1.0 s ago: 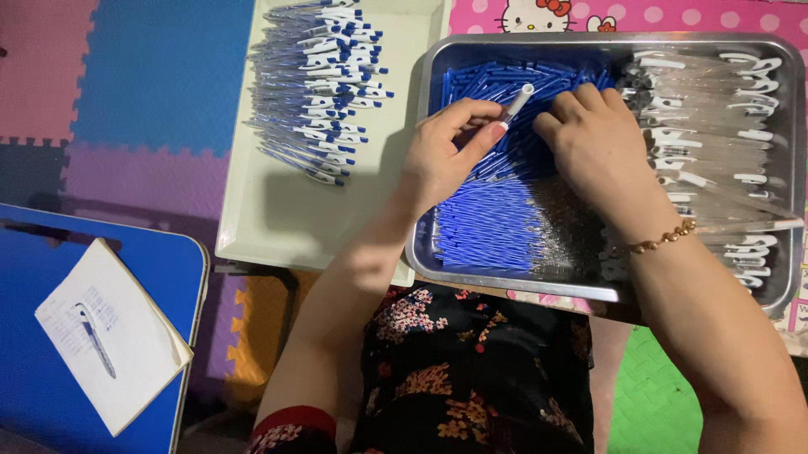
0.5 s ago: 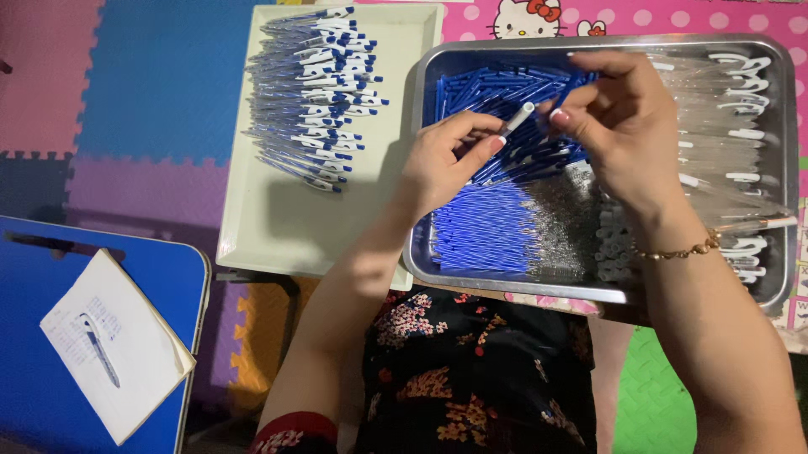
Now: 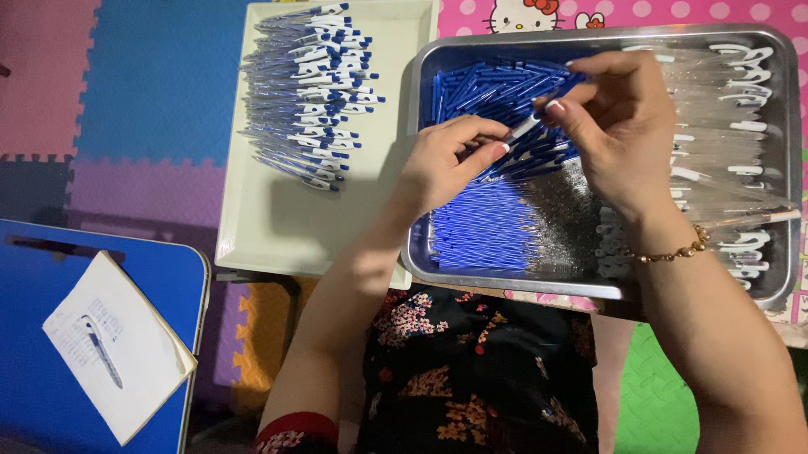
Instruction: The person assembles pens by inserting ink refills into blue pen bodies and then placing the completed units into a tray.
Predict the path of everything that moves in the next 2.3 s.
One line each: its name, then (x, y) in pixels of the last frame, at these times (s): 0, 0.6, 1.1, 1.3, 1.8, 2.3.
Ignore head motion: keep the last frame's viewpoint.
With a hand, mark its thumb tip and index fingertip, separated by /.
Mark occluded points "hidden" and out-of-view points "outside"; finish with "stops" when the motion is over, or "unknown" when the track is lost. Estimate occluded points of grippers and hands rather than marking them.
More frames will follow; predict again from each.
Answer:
blue pen plunger: (561, 95) (554, 96) (548, 110) (546, 112) (538, 118) (533, 120)
left hand: (500, 149)/(509, 137) (496, 152)/(514, 147) (500, 159)/(499, 183) (499, 161)/(522, 154) (500, 159)/(507, 177) (501, 160)/(506, 180)
right hand: (547, 104)/(579, 70) (551, 101)/(568, 79) (560, 98)/(565, 91) (557, 102)/(563, 94) (539, 111)/(547, 106) (534, 122)/(538, 118)

